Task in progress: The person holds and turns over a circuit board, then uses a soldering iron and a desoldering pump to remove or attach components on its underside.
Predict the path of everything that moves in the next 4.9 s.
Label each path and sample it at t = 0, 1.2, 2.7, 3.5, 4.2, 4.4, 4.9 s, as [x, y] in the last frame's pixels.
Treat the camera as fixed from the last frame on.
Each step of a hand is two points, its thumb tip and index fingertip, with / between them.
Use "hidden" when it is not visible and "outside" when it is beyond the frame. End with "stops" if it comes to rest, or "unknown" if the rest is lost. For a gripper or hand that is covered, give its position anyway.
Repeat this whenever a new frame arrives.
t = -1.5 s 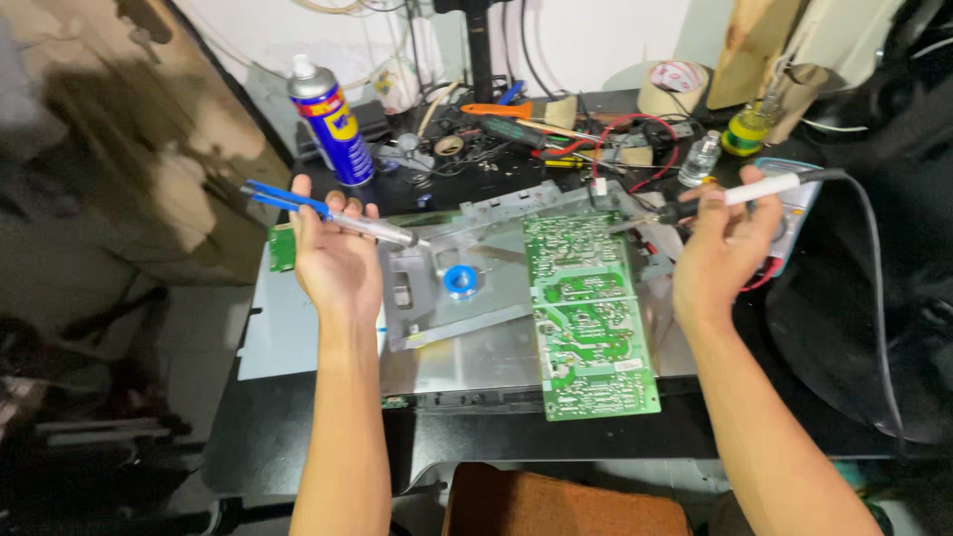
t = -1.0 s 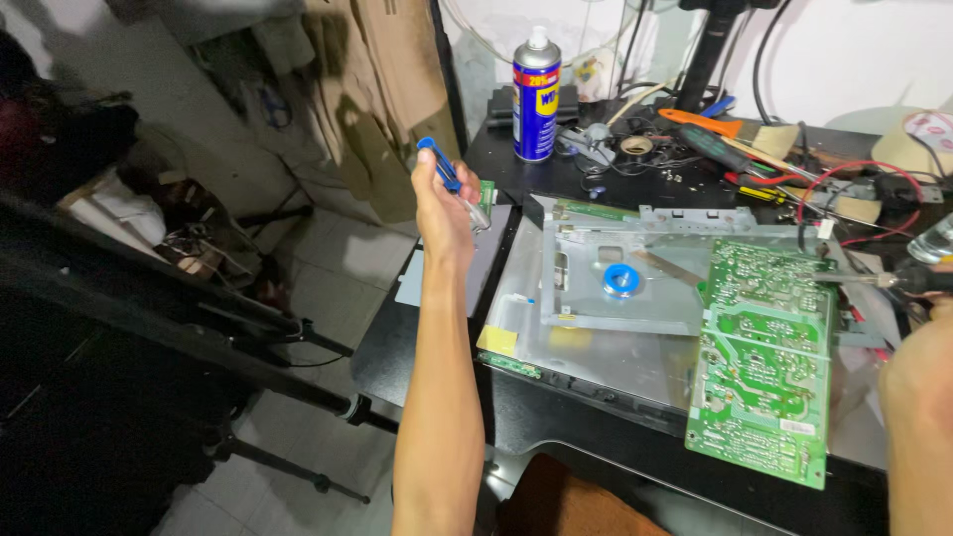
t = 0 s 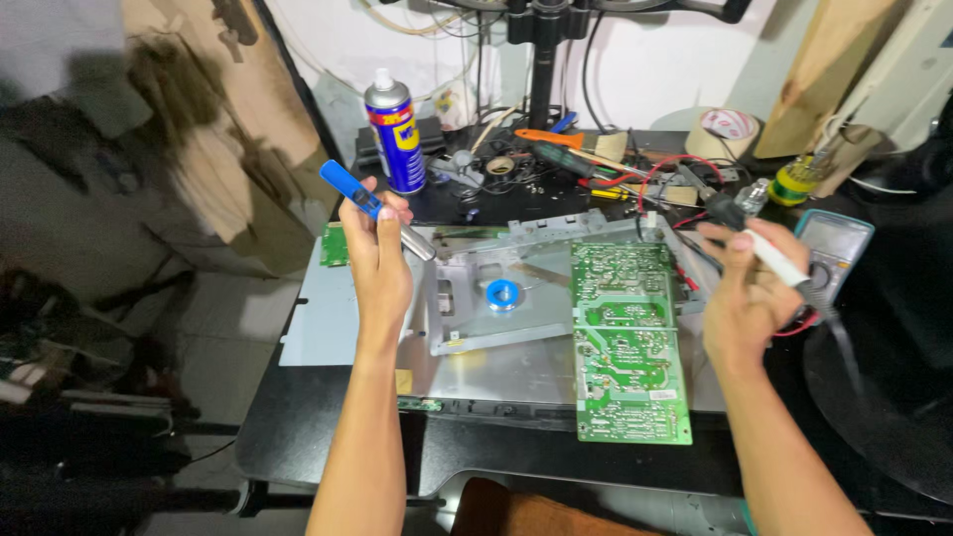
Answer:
blue and silver desoldering pump: [380, 213] [550, 317] [550, 317] [550, 317] [550, 317] [526, 274] [519, 239]
white-handled soldering iron: [749, 238] [799, 248] [762, 259] [761, 271] [767, 264] [767, 243] [752, 227]
left hand: [388, 211]/[378, 185] [555, 410]/[535, 391] [583, 452]/[569, 435] [579, 451]/[565, 431] [542, 259]/[520, 242] [534, 295]/[503, 260] [517, 260]/[503, 243]
right hand: [739, 238]/[755, 229] [804, 243]/[788, 226] [765, 245]/[747, 251] [769, 251]/[751, 255] [775, 247]/[753, 255] [778, 224]/[756, 232] [770, 213]/[746, 217]

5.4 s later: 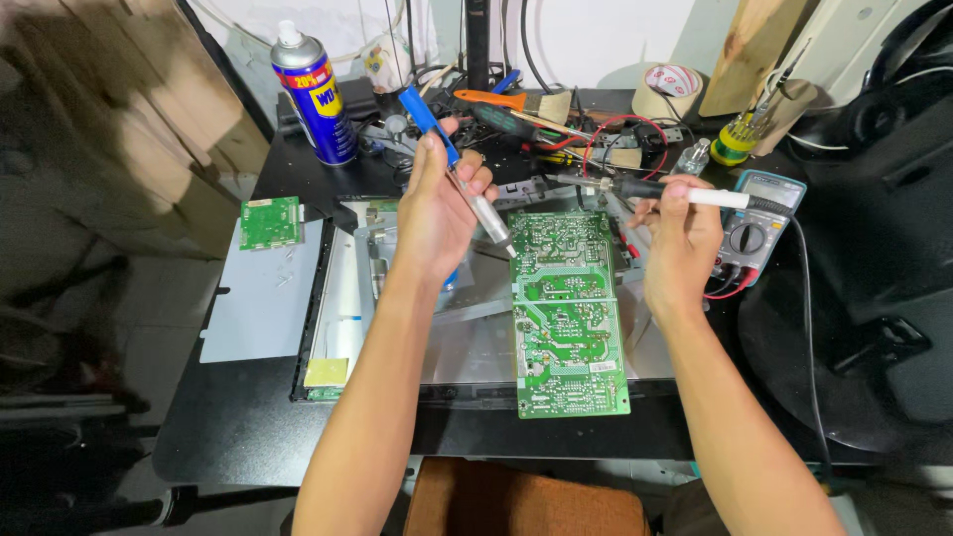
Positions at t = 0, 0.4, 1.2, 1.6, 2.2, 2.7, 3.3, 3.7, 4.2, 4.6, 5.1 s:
blue and silver desoldering pump: [459, 173] [435, 177] [470, 184] [463, 201] [457, 202] [463, 206] [468, 212] [482, 219] [488, 233] [501, 252] [519, 273]
left hand: [427, 139]/[453, 126] [393, 152]/[422, 144] [457, 176]/[457, 159] [458, 195]/[456, 179] [453, 194]/[452, 180] [461, 200]/[459, 184] [471, 212]/[467, 189] [491, 224]/[482, 200] [506, 239]/[494, 221] [527, 263]/[513, 237] [551, 291]/[531, 264]
right hand: [679, 187]/[666, 184] [678, 187]/[731, 159] [666, 190]/[722, 148] [667, 190]/[718, 149] [666, 187]/[713, 142] [666, 190]/[720, 144] stops

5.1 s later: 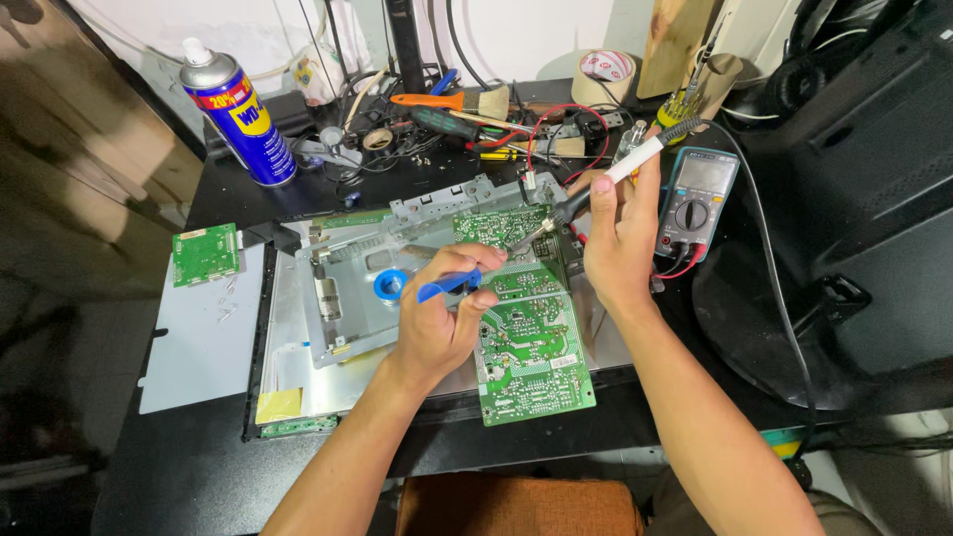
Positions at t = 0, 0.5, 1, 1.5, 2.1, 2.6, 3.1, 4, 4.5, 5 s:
blue and silver desoldering pump: [465, 278] [469, 281] [471, 283] [469, 283] [312, 219] [263, 229] [135, 253] [122, 262] [200, 230] [374, 214]
left hand: [498, 293]/[476, 268] [504, 295]/[479, 269] [507, 292]/[479, 267] [500, 287]/[482, 263] [233, 199]/[279, 185] [121, 217]/[226, 231] [87, 247]/[138, 246] [87, 249]/[118, 245] [167, 222]/[174, 206] [371, 212]/[366, 186]
right hand: [603, 179]/[651, 128] [603, 178]/[651, 128] [604, 177]/[651, 127] [604, 179]/[653, 130] [622, 176]/[669, 134] [607, 180]/[649, 142] [618, 182]/[595, 200] [634, 187]/[610, 201] [626, 190]/[662, 151] [615, 188]/[662, 144]

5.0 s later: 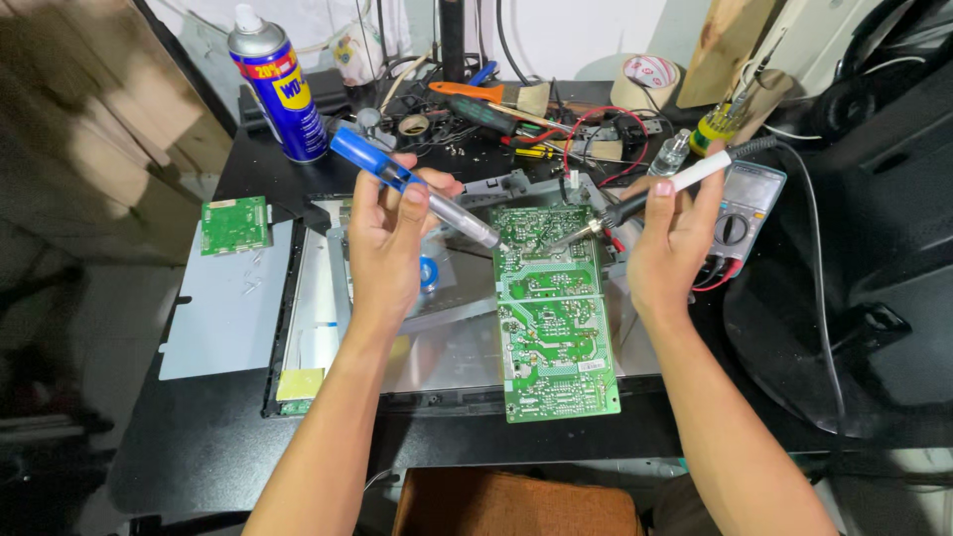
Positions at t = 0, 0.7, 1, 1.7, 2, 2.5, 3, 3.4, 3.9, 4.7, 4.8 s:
blue and silver desoldering pump: [418, 189] [438, 202] [440, 213] [437, 213] [441, 215] [451, 228] [454, 230] [439, 175] [421, 207] [495, 327] [495, 326]
left hand: [418, 186]/[412, 160] [431, 196]/[431, 176] [442, 211]/[433, 185] [440, 212]/[432, 188] [445, 216]/[436, 192] [460, 231]/[448, 206] [462, 235]/[450, 207] [423, 168]/[422, 146] [413, 210]/[406, 190] [506, 344]/[495, 327] [507, 343]/[497, 327]
right hand: [662, 186]/[715, 145] [658, 185]/[709, 143] [656, 186]/[710, 142] [660, 182]/[712, 137] [657, 176]/[710, 129] [653, 172]/[701, 126] [652, 172]/[702, 124] [653, 178]/[701, 130] stops

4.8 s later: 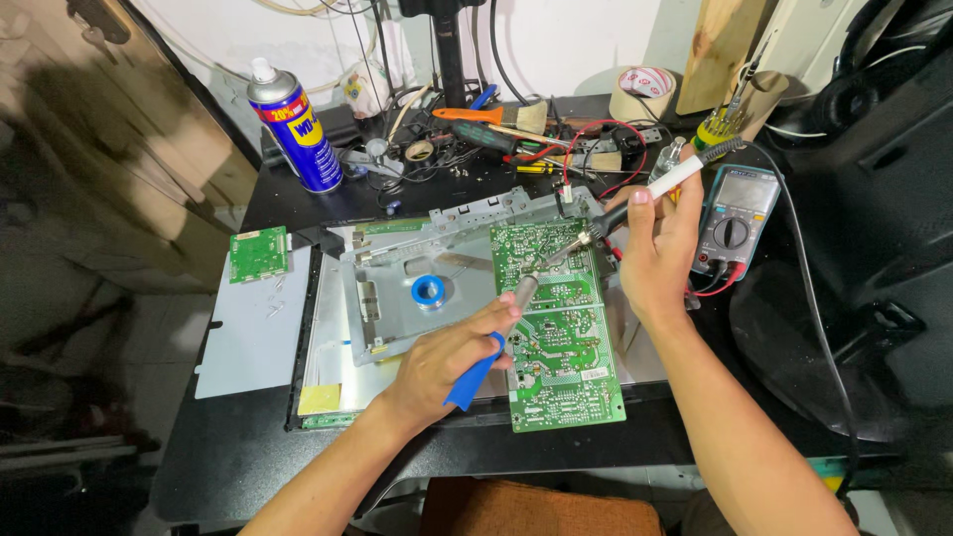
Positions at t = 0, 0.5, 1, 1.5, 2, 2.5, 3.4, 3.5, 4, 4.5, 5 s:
blue and silver desoldering pump: [493, 342] [495, 339] [499, 337] [441, 303] [397, 264] [382, 276] [492, 391] [453, 379] [376, 240] [364, 218] [349, 214]
white-handled soldering iron: [640, 198] [639, 199] [638, 199] [659, 194] [617, 210] [568, 231] [568, 232] [587, 226] [586, 232] [582, 223] [620, 201]
large green circuit board: [557, 325] [557, 325] [557, 325] [557, 325] [557, 325] [557, 325] [561, 325] [547, 311] [501, 255] [487, 264] [487, 264]
left hand: [506, 359]/[493, 343] [510, 356]/[495, 339] [515, 356]/[500, 337] [474, 319]/[449, 290] [305, 204]/[384, 256] [366, 231]/[378, 230] [520, 423]/[495, 370] [486, 392]/[469, 349] [407, 240]/[395, 236] [392, 224]/[367, 218] [323, 185]/[331, 163]
right hand: [640, 193]/[682, 147] [639, 195]/[680, 149] [638, 197]/[680, 151] [661, 187]/[703, 156] [609, 212]/[613, 186] [554, 247]/[556, 210] [532, 270]/[547, 232] [542, 254]/[565, 219] [546, 249]/[563, 215] [562, 226]/[559, 201] [622, 199]/[612, 184]

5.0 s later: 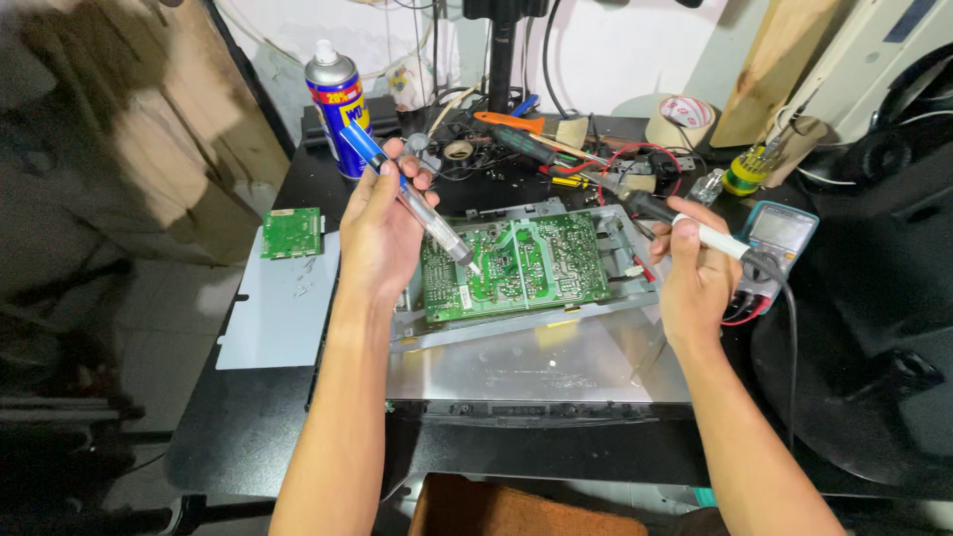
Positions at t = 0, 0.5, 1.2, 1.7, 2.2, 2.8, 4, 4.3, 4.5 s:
blue and silver desoldering pump: [411, 198] [463, 181] [468, 186] [477, 188] [478, 206] [482, 208] stops
white-handled soldering iron: [682, 223] [686, 237] [668, 239] stops
left hand: [391, 165]/[401, 144] [436, 149]/[451, 150] [452, 169]/[462, 161] [476, 180]/[472, 172] [480, 203]/[470, 193] stops
right hand: [686, 222]/[674, 205] [684, 227]/[673, 226] [669, 227]/[658, 229] stops

